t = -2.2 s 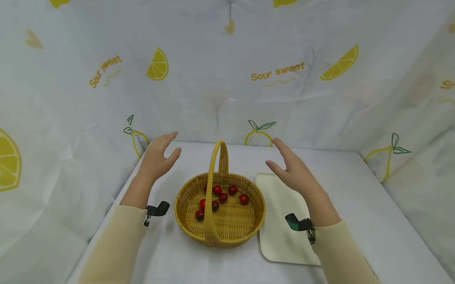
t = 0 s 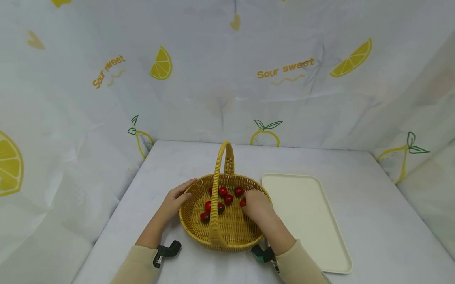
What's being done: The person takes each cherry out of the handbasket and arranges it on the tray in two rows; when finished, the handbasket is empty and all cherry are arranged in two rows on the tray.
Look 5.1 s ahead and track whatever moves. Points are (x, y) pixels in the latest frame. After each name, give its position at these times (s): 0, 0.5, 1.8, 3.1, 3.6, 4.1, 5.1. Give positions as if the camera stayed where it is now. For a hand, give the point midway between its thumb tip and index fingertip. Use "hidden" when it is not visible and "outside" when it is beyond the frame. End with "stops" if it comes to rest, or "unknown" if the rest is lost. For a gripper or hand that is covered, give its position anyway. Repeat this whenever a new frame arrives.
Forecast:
red cherry: (243, 203) (241, 192) (270, 171) (267, 178) stops
right hand: (249, 206) (246, 195) (275, 172) (274, 179) (274, 179) (278, 175) (284, 158)

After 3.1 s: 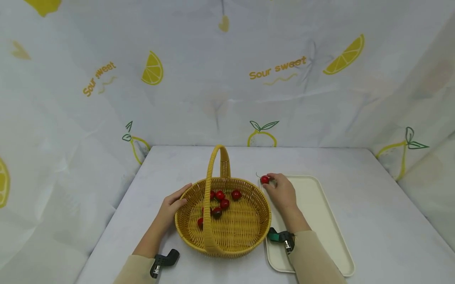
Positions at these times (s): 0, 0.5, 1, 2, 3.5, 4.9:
red cherry: (225, 204) (225, 204) (225, 204) (225, 204) (225, 204) (223, 213)
right hand: (272, 180) (271, 180) (275, 176) (280, 159) (224, 196) (228, 216)

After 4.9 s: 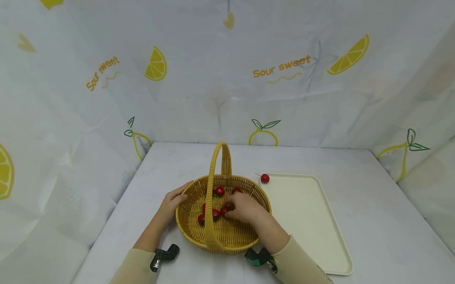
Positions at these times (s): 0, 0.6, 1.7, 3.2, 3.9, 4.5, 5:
red cherry: (224, 211) (221, 209) (240, 183) (276, 165) (275, 174) stops
right hand: (228, 213) (226, 213) (245, 187) (283, 166) (282, 174) (281, 176) (282, 172)

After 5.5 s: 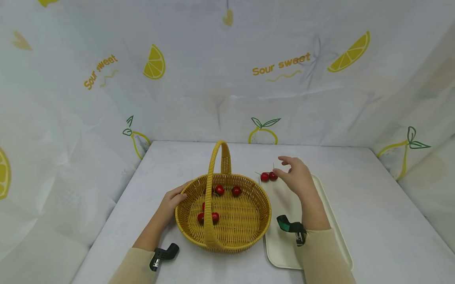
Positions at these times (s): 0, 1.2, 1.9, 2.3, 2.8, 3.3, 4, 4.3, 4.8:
right hand: (283, 165) (256, 174) (246, 184) (244, 190) (233, 206) (220, 219) (216, 224) (219, 225) (220, 219)

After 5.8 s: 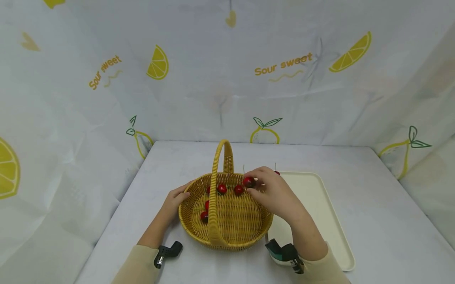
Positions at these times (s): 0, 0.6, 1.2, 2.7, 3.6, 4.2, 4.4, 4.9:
dark red cherry: (249, 181) (271, 168) (287, 164) (284, 175) stops
right hand: (252, 186) (276, 171) (292, 165) (292, 176) (285, 161) (250, 184) (243, 188) (240, 193)

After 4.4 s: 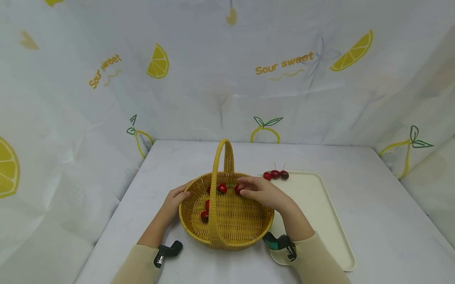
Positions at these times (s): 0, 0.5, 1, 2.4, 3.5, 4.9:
red cherry: (238, 189) (238, 189) (242, 201) (237, 193) (288, 164) (295, 173)
right hand: (243, 188) (240, 193) (240, 206) (242, 197) (292, 165) (302, 174)

